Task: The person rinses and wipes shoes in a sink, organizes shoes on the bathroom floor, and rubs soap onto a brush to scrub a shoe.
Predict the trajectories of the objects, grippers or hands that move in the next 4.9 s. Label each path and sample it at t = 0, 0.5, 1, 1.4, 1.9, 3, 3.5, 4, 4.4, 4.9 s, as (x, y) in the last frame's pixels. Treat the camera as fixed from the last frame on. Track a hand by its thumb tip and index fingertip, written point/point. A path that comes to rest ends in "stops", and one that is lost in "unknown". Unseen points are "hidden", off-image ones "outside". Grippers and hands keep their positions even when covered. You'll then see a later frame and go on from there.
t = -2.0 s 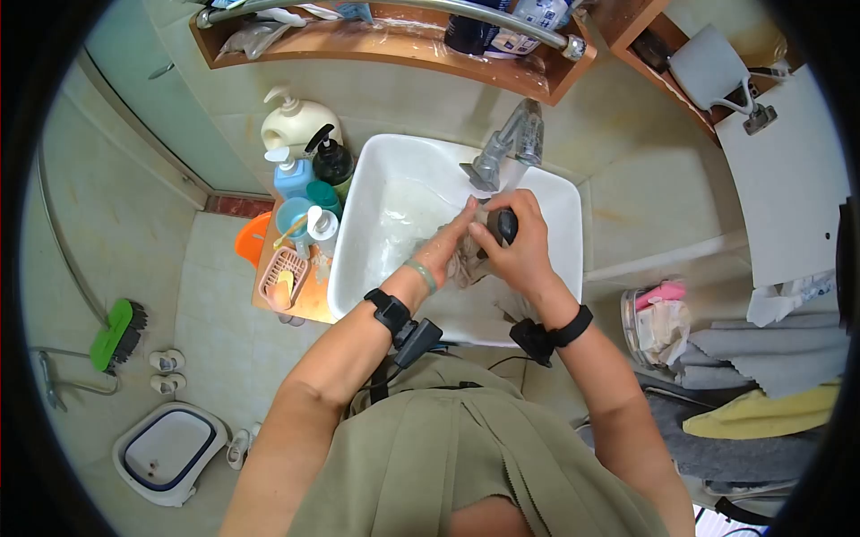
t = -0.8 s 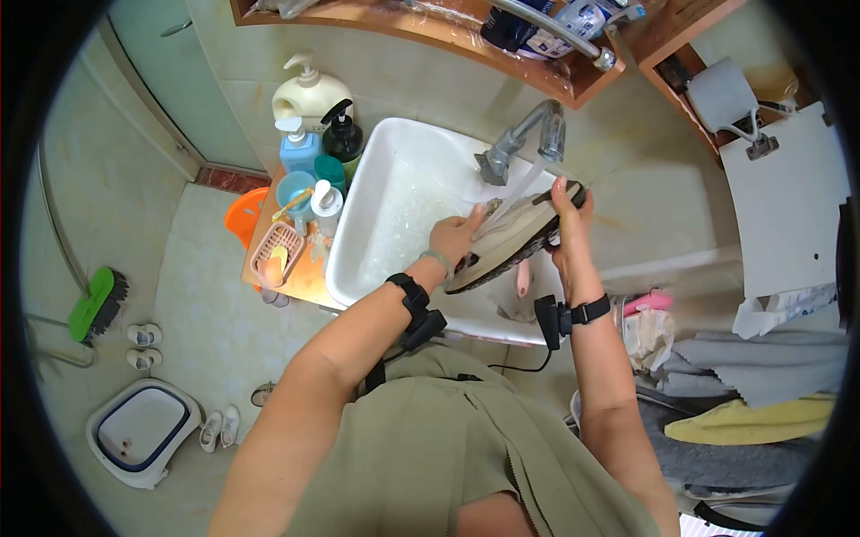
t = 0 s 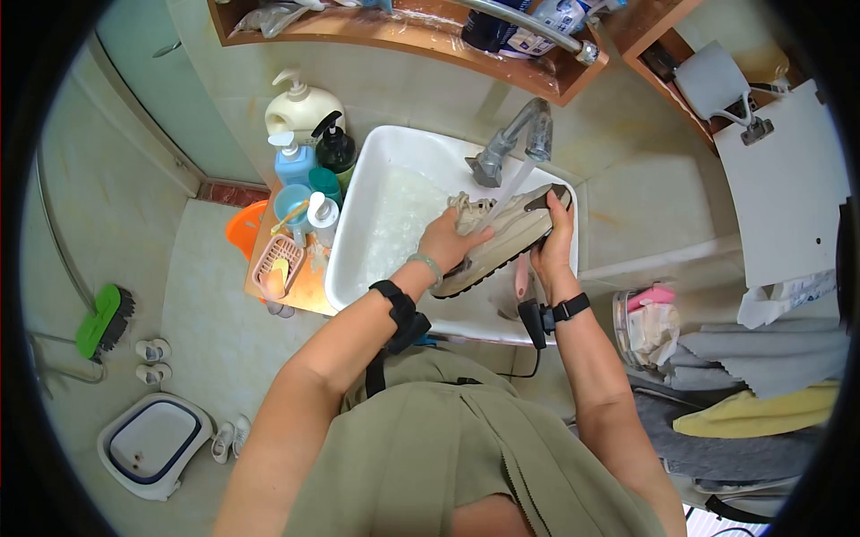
beige sneaker with dark toe: (504, 239) (500, 242) (489, 242) (444, 246) (437, 250) (459, 249) (492, 231) (478, 222) (475, 210) (444, 217)
green insole: hidden (432, 252) (421, 251) (411, 250) (397, 249) (391, 249) hidden hidden hidden hidden
left hand: (490, 229)/(460, 215) (432, 233)/(401, 213) (445, 262)/(448, 248) (408, 248)/(410, 226) (392, 244)/(379, 211) (453, 240)/(445, 240) (458, 226)/(476, 224) (466, 212)/(493, 216) (422, 184)/(451, 175) (403, 188)/(433, 179)
right hand: (554, 192)/(556, 180) (556, 214)/(555, 178) (534, 203)/(523, 197) (474, 248)/(475, 246) (475, 177)/(485, 161) (514, 241)/(514, 228) (557, 246)/(564, 199) (489, 290)/(534, 202) (485, 272)/(534, 194) (462, 286)/(508, 197)

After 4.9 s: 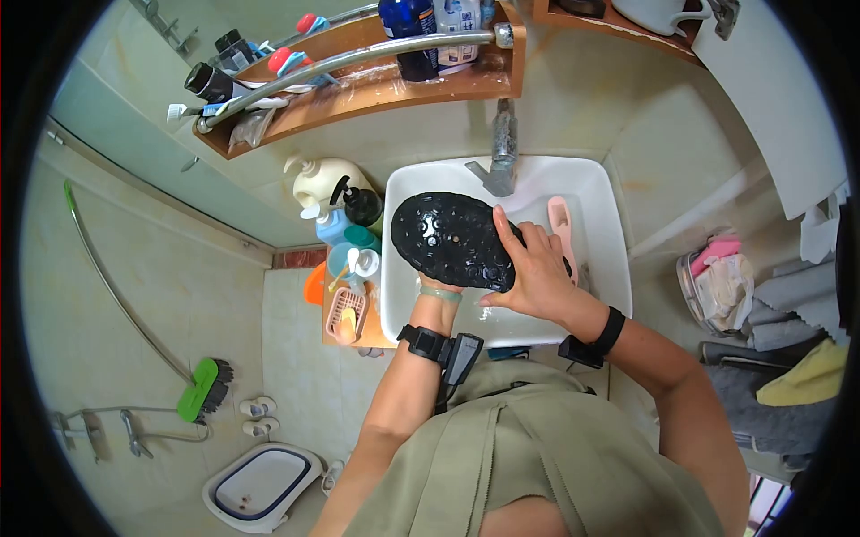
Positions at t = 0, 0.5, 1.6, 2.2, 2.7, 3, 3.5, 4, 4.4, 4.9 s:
beige sneaker with dark toe: (457, 242) (485, 225) (584, 235) (571, 228) (571, 231) (583, 233) (573, 211) (574, 212) (588, 229) (575, 235)
green insole: hidden hidden (542, 261) hidden hidden hidden (526, 226) (545, 235) (540, 240) hidden
left hand: (419, 224)/(443, 208) (403, 204)/(442, 197) (520, 220)/(560, 227) (543, 220)/(570, 243) (544, 221)/(574, 248) (543, 223)/(572, 242) (516, 203)/(545, 207) (558, 221)/(586, 230) (546, 228)/(571, 242) (543, 212)/(568, 224)
right hand: (489, 301)/(500, 206) (498, 270)/(523, 190) (582, 239)/(603, 212) (552, 237)/(595, 215) (551, 241)/(575, 219) (571, 228)/(601, 213) (554, 227)/(610, 198) (537, 239)/(601, 204) (570, 243)/(612, 211) (550, 252)/(588, 220)

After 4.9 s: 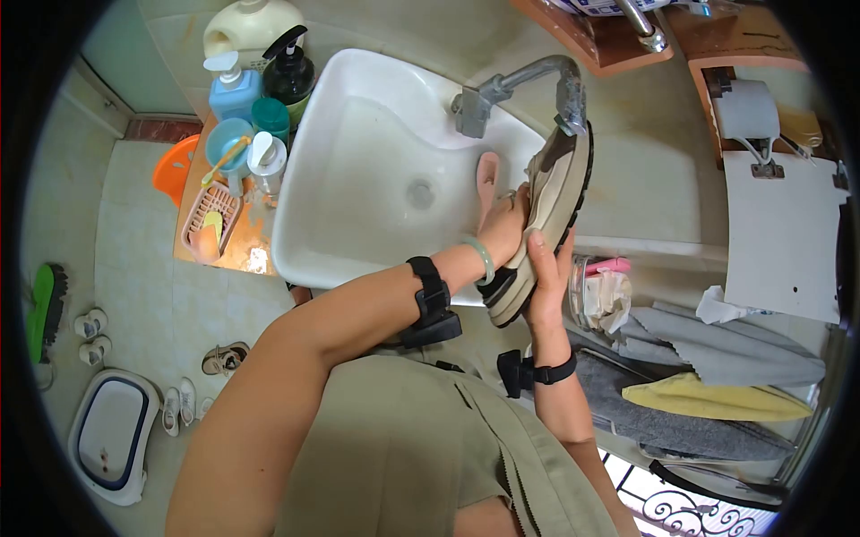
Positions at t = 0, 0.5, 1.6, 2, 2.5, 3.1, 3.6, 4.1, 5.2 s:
beige sneaker with dark toe: (548, 219) (545, 222) (519, 234) (556, 249) (606, 295) (589, 285) (573, 277) (473, 327) (349, 398)
green insole: hidden hidden hidden (484, 240) (526, 282) (520, 277) (481, 292) (364, 359) (323, 452)
left hand: (525, 181)/(530, 199) (529, 195)/(530, 210) (530, 171)/(521, 174) (456, 149)/(457, 182) (414, 220)/(408, 207) (521, 243)/(518, 244) (465, 254)/(437, 276) (298, 354)/(293, 351) (316, 457)/(319, 446)
right hand: (538, 233)/(562, 210) (532, 241)/(539, 213) (498, 257)/(535, 223) (577, 258)/(564, 247) (632, 314)/(612, 282) (610, 301)/(587, 269) (586, 300)/(564, 266) (503, 334)/(461, 298) (391, 436)/(342, 369)

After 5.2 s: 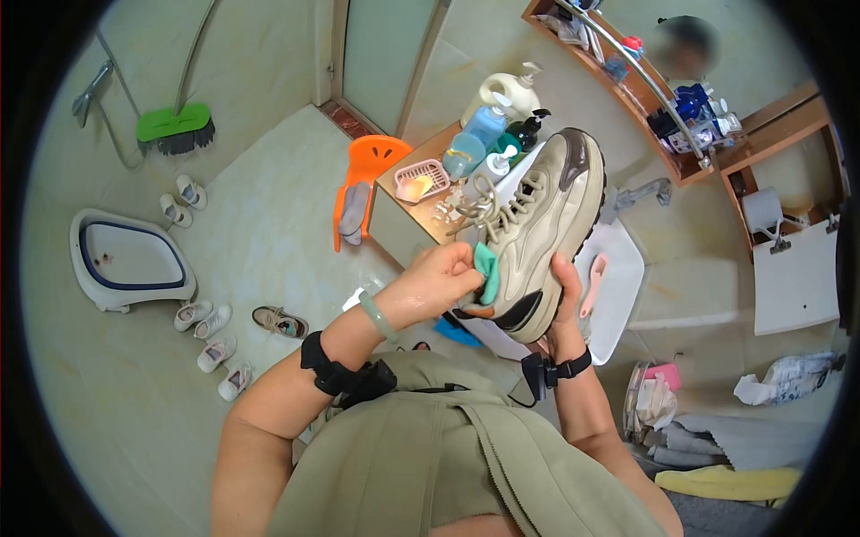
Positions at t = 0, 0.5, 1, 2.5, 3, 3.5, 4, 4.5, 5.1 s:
beige sneaker with dark toe: (542, 231) (576, 238) (539, 224) (252, 220) (231, 196) (159, 227) (184, 301) (275, 375) (264, 347)
green insole: (486, 273) hidden hidden hidden hidden hidden hidden hidden (274, 358)
left hand: (480, 272)/(483, 271) (518, 293)/(536, 265) (472, 259)/(513, 212) (241, 219)/(244, 208) (201, 213)/(210, 212) (118, 267)/(128, 245) (163, 321)/(167, 313) (262, 376)/(266, 375) (275, 336)/(280, 338)
right hand: (561, 252)/(534, 230) (569, 298)/(570, 238) (544, 269)/(526, 240) (277, 149)/(271, 144) (246, 119)/(242, 116) (139, 148)/(136, 162) (209, 243)/(215, 245) (300, 325)/(303, 324) (311, 334)/(313, 335)

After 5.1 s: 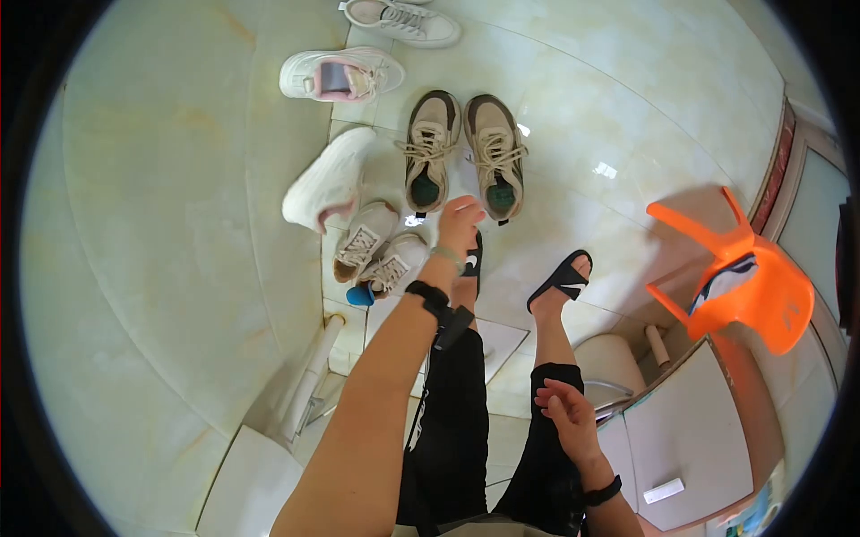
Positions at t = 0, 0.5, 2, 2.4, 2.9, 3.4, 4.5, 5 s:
white sneaker with pink lining: (329, 181) (329, 181) (342, 147) (343, 148) (340, 141) (335, 140) (322, 141) (322, 141)
left hand: (478, 199)/(475, 198) (442, 208)/(428, 202) (314, 164)/(316, 148) (317, 140)/(318, 133) (319, 138)/(305, 123) (337, 155)/(303, 122) (461, 326)/(450, 312) (452, 330)/(446, 312)
right hand: (552, 396)/(547, 380) (563, 367)/(556, 355) (530, 339)/(516, 331) (544, 339)/(529, 331) (549, 334)/(532, 329) (539, 335)/(523, 330) (523, 343)/(509, 339) (521, 343)/(508, 338)

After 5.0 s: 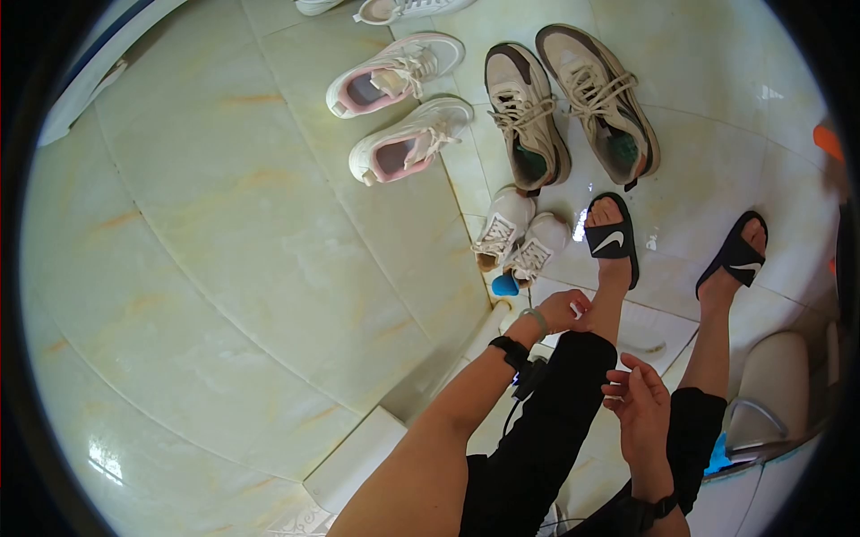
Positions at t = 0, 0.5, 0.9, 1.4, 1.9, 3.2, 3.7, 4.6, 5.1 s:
beige sneaker with dark toe: (599, 103) (599, 103) (599, 103) (602, 95) (628, 121) hidden hidden hidden hidden
left hand: (587, 328)/(587, 304) (587, 328)/(592, 303) (604, 304)/(604, 296) (621, 139)/(611, 147) (612, 194)/(606, 168) unknown
right hand: (638, 365)/(625, 356) (638, 366)/(625, 356) (642, 365)/(629, 356) (678, 358)/(661, 344) (643, 351)/(630, 339) unknown

